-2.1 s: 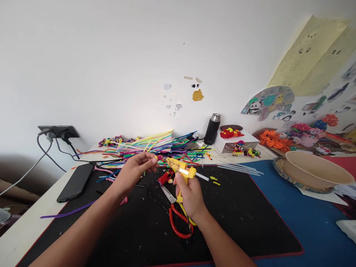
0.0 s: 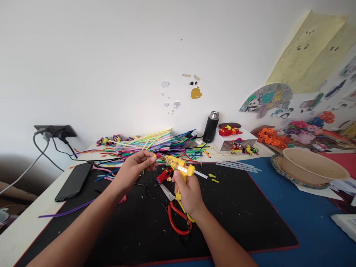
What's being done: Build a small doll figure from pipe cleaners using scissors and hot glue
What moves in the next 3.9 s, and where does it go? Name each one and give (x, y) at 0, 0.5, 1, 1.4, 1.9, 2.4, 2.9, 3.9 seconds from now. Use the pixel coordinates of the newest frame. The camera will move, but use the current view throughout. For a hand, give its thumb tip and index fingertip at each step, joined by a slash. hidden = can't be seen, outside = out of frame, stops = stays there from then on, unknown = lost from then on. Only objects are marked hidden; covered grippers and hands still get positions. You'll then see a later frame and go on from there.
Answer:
yellow hot glue gun: (181, 166) (182, 166) (182, 166) (186, 164) (184, 168) (211, 179) (211, 181) (208, 183)
small pink and yellow pipe cleaner doll arm: (156, 156) (156, 157) (157, 158) (154, 155) (150, 153) (155, 159) (157, 162) (159, 164)
left hand: (159, 157)/(157, 159) (160, 159)/(158, 160) (160, 159)/(158, 160) (153, 156)/(152, 158) (151, 153)/(150, 154) (157, 160)/(156, 161) (158, 165)/(159, 164) (162, 166)/(160, 165)
right hand: (174, 169)/(173, 183) (174, 169)/(173, 183) (174, 168)/(173, 182) (180, 165)/(173, 175) (178, 166)/(173, 176) (209, 175)/(202, 184) (206, 177)/(202, 190) (166, 169)/(169, 173)

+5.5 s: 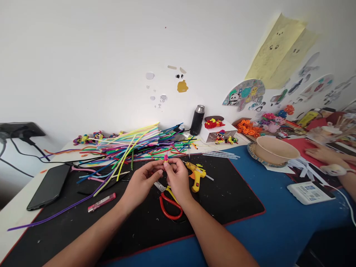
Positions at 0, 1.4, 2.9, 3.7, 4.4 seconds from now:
small pink and yellow pipe cleaner doll arm: hidden (165, 160) (159, 166) (165, 162) (163, 164)
left hand: (166, 170)/(167, 163) (162, 164)/(161, 160) (161, 166)/(158, 169) (145, 159)/(145, 158) (158, 172)/(157, 172)

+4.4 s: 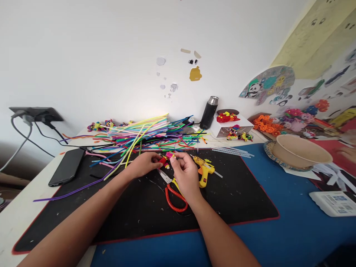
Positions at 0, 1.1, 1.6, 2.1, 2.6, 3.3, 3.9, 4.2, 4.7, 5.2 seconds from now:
red pipe cleaner doll: (164, 161) (163, 150) (164, 150) (166, 150) (167, 151) (167, 152) (166, 152) (165, 151) (165, 152) (162, 151)
left hand: (164, 164)/(163, 163) (169, 161)/(164, 154) (169, 162)/(164, 155) (170, 164)/(165, 156) (170, 163)/(167, 156) (168, 157)/(167, 157) (167, 156)/(166, 155) (166, 156)/(165, 155) (165, 156)/(164, 156) (159, 152)/(161, 153)
right hand: (172, 156)/(172, 157) (169, 159)/(169, 161) (169, 159)/(169, 162) (169, 159)/(169, 162) (169, 158)/(169, 162) (170, 159)/(169, 163) (169, 159)/(168, 161) (169, 159)/(168, 162) (168, 159)/(168, 163) (180, 152)/(176, 157)

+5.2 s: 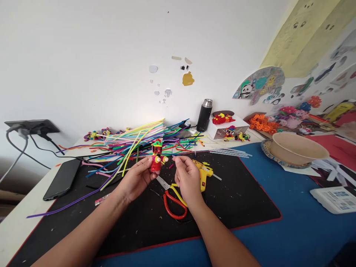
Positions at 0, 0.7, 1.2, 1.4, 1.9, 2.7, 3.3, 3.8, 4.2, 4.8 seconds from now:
red pipe cleaner doll: (157, 157) (156, 157) (159, 158) (161, 158) (163, 159) (164, 159) (164, 159) (164, 160) (163, 160) (161, 162)
left hand: (155, 158)/(157, 159) (155, 158)/(158, 158) (159, 162)/(159, 160) (162, 163)/(163, 162) (164, 164)/(164, 161) (163, 164)/(165, 161) (163, 164)/(165, 160) (162, 164)/(164, 160) (163, 164)/(164, 161) (160, 162)/(161, 165)
right hand: (176, 157)/(173, 162) (164, 165)/(162, 168) (162, 167)/(160, 165) (164, 165)/(162, 167) (165, 166)/(165, 173) (165, 166)/(165, 174) (165, 167)/(165, 174) (165, 168)/(165, 175) (164, 168)/(164, 174) (164, 167)/(162, 172)

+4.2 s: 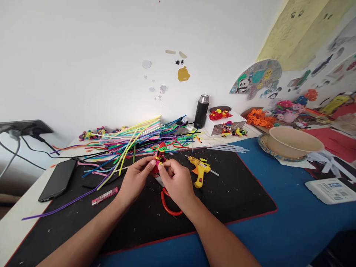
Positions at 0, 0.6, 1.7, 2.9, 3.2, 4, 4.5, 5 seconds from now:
left hand: (159, 161)/(160, 159) (156, 160)/(158, 163) (153, 162)/(154, 166) (152, 164)/(159, 167) (150, 164)/(158, 165) (153, 163)/(160, 166) stops
right hand: (160, 165)/(161, 172) (160, 165)/(159, 170) (163, 161)/(163, 163) (174, 150)/(168, 156) (170, 142)/(163, 148) (166, 151)/(168, 163) (161, 158)/(164, 162) (161, 159)/(163, 162)

